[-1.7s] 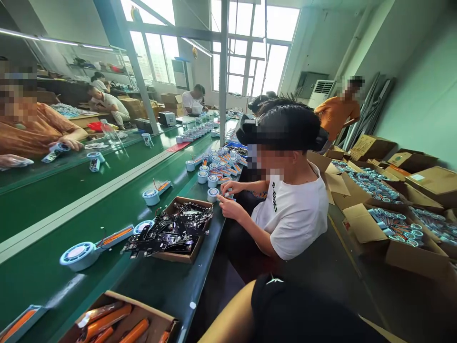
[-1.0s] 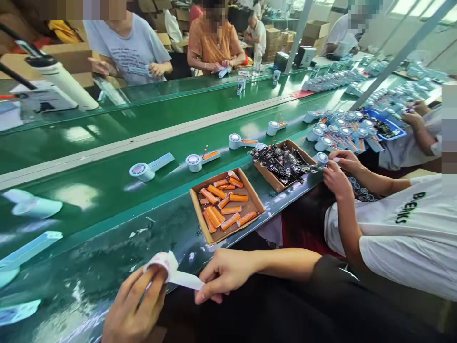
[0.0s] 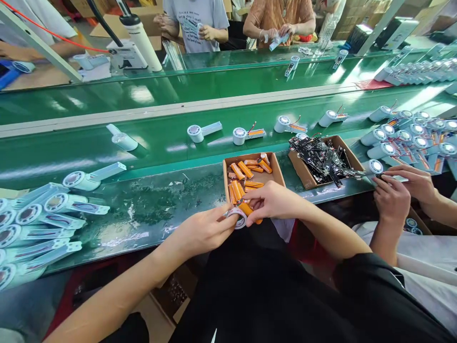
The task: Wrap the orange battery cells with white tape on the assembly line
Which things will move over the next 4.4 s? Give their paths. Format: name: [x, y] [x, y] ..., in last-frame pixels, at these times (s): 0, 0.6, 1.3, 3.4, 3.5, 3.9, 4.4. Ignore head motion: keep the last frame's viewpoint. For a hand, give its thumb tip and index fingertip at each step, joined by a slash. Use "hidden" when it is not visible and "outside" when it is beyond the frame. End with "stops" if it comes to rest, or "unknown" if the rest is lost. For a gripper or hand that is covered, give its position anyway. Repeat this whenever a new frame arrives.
small white tape roll: [236, 217] [232, 206] [176, 209] [190, 210] stops
orange battery cell: [245, 209] [251, 186] [293, 173] hidden hidden hidden hidden
light blue fan housing: [202, 131] [202, 131] [202, 131] hidden [223, 124] [226, 128] [225, 129]
light blue fan housing: [123, 138] [123, 138] [123, 138] [123, 138] [123, 138] [125, 118] [92, 198]
left hand: [228, 225]/[234, 223] [232, 211]/[238, 203] [186, 205]/[186, 195] unknown
right hand: [245, 224]/[247, 212] [245, 192]/[245, 183] [291, 178]/[306, 171] unknown

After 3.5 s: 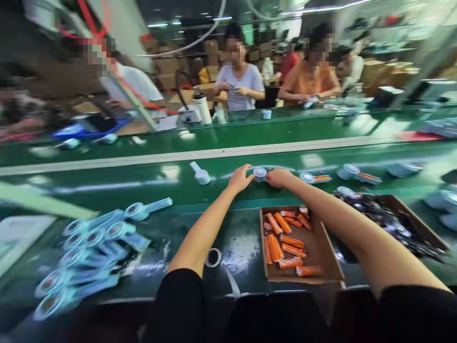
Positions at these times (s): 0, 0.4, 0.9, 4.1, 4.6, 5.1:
light blue fan housing: [201, 173] [201, 173] [178, 229] [172, 228] stops

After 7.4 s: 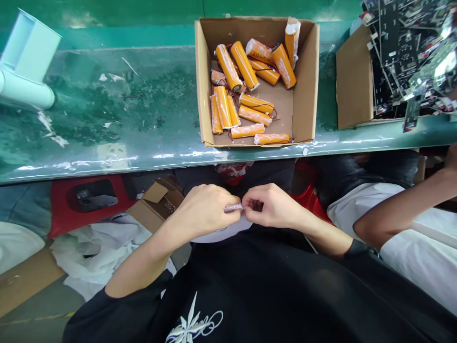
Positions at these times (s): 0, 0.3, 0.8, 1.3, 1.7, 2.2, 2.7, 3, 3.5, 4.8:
large white tape roll: [224, 225] [224, 225] [178, 232] [223, 215] [228, 212] [221, 215] [222, 222] [217, 218] [222, 218] [216, 216]
orange battery cell: hidden hidden hidden hidden [306, 2] [242, 185] [236, 203] [233, 195] [240, 194] hidden
left hand: [234, 208]/[227, 217] [235, 209]/[227, 218] [129, 248]/[118, 228] [202, 218]/[205, 201] [216, 208]/[219, 195] [215, 208]/[221, 195] [220, 214]/[228, 204] [217, 206]/[222, 197] [229, 201]/[233, 200] [214, 208]/[216, 195]
right hand: [249, 210]/[246, 213] [246, 212]/[247, 213] [267, 197]/[270, 205] [256, 92]/[260, 87] unknown

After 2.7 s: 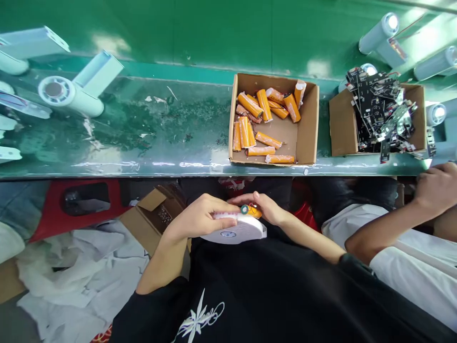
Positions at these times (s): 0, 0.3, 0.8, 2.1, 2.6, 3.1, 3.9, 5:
large white tape roll: [232, 229] [227, 226] [231, 226] [223, 225] [143, 134] stops
orange battery cell: [251, 211] [246, 202] [251, 201] hidden [409, 178] [443, 196] hidden hidden
light blue fan housing: [79, 86] [79, 86] [79, 86] [79, 86] [87, 73] [73, 63] [137, 29] [236, 38]
left hand: [237, 220]/[242, 211] [232, 212]/[235, 206] [243, 208]/[245, 209] [228, 215]/[228, 203] [90, 78]/[80, 75] [70, 75]/[64, 61] [135, 51]/[138, 44] [238, 21]/[239, 30]
right hand: [254, 194]/[235, 199] [248, 212]/[236, 201] [259, 207]/[255, 205] unknown

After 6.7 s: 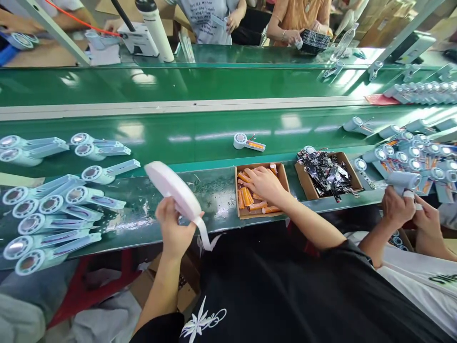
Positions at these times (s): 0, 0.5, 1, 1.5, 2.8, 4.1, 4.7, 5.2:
large white tape roll: [174, 191] [210, 195] [215, 195] [211, 190] [221, 203] [197, 199] [197, 199] [201, 195]
orange battery cell: [246, 177] [257, 177] [249, 187] [248, 178] [264, 176] [263, 141] hidden hidden
light blue fan housing: [100, 151] [100, 151] [100, 151] [100, 151] [100, 151] [220, 148] [221, 151] [209, 159]
left hand: [200, 213]/[173, 196] [212, 215]/[214, 198] [211, 216]/[223, 202] [207, 211]/[221, 199] [228, 222]/[227, 207] [212, 149]/[215, 149] [222, 138]/[224, 142] [209, 218]/[207, 200]
right hand: [244, 183]/[244, 178] [263, 181]/[266, 174] [249, 191]/[248, 176] [247, 185]/[244, 174] [273, 172]/[294, 151] [242, 136]/[248, 130] [222, 155]/[224, 153] unknown

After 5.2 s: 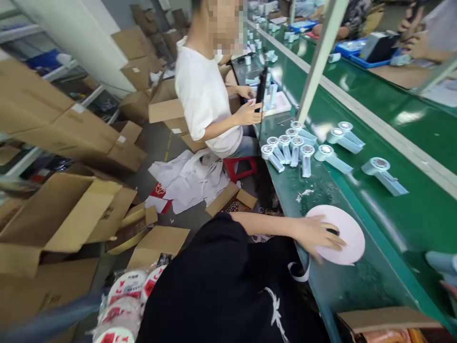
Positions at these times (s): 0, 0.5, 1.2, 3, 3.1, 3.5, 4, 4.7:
large white tape roll: [333, 234] [325, 217] [365, 235] hidden [348, 292] [325, 222] stops
orange battery cell: hidden [436, 273] outside stops
light blue fan housing: [443, 265] outside [455, 274] stops
light blue fan housing: [383, 175] [383, 175] [383, 175] [383, 175] [383, 175] [383, 175] outside outside
left hand: [328, 262]/[345, 252] [314, 238]/[336, 229] [356, 272]/[392, 262] unknown

